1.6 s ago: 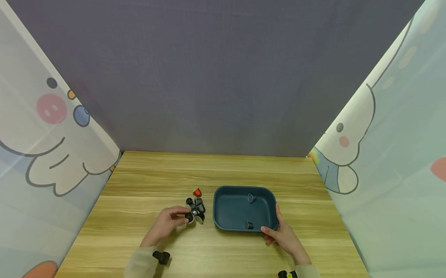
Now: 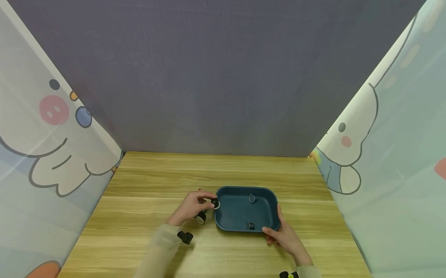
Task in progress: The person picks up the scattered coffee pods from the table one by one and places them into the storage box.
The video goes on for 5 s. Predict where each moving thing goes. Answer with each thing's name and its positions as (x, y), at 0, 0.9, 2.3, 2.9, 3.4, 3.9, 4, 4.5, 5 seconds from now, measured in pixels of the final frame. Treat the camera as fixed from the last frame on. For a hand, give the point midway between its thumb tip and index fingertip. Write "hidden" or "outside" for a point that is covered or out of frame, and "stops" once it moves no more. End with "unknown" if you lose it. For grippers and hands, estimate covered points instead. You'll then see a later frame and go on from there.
black coffee pod: (215, 203) (233, 199) (253, 198) (257, 201) (257, 204) (257, 209) stops
left hand: (214, 206) (233, 201) (254, 199) (259, 203) (259, 207) (260, 212) stops

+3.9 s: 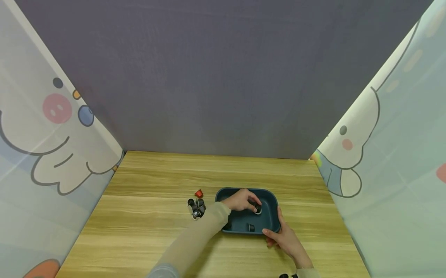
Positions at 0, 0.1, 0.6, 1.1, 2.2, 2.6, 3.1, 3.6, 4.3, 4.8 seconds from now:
left hand: (260, 213) (260, 214) (259, 215) (259, 213) (255, 199) (252, 194) (241, 191) (226, 192) (203, 206) (198, 222)

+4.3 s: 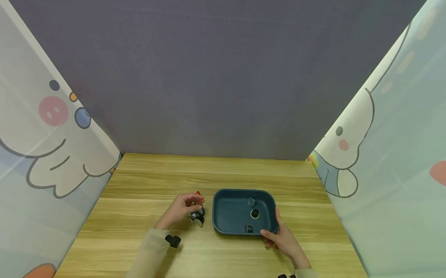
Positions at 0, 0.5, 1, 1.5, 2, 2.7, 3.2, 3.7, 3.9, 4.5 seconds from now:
black coffee pod: (199, 221) (199, 221) (203, 222) (204, 225) (204, 226) (203, 226) (202, 224) (202, 220) (202, 217) (204, 209)
left hand: (200, 207) (196, 223) (201, 226) (204, 230) (205, 231) (204, 231) (203, 230) (202, 224) (202, 222) (204, 212)

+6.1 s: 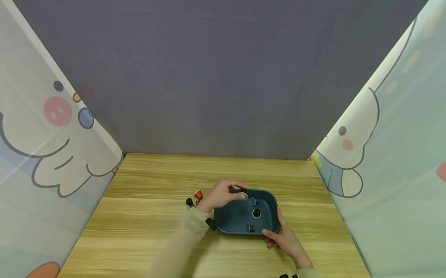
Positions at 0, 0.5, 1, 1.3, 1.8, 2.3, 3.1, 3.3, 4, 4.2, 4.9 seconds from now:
black coffee pod: (243, 193) (251, 193) (256, 200) (259, 204) (260, 211) (260, 219) (259, 227) stops
left hand: (247, 196) (254, 196) (260, 203) (262, 209) (265, 216) (265, 224) (265, 227) (265, 226) (267, 222) (266, 219) (262, 208)

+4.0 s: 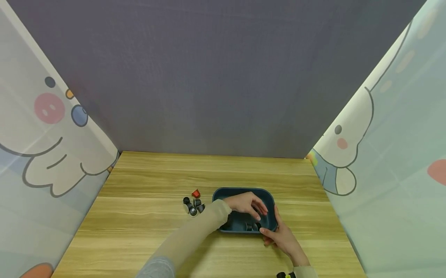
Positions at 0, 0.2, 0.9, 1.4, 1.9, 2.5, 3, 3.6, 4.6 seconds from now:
left hand: (265, 220) (264, 218) (260, 207) (248, 203) (230, 200) (205, 200) (194, 209) (193, 214) (194, 216)

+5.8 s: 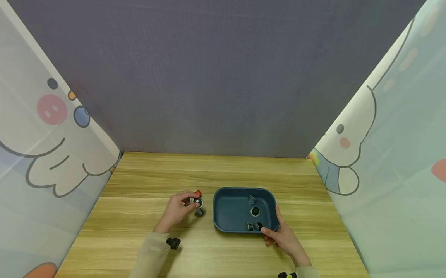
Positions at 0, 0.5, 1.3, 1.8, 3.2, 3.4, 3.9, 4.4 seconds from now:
dark silver-rimmed coffee pod: (198, 202) (212, 199) (236, 191) (246, 193) (249, 209) stops
left hand: (197, 205) (211, 202) (237, 193) (248, 195) (253, 213) (254, 216) (256, 216) (258, 213)

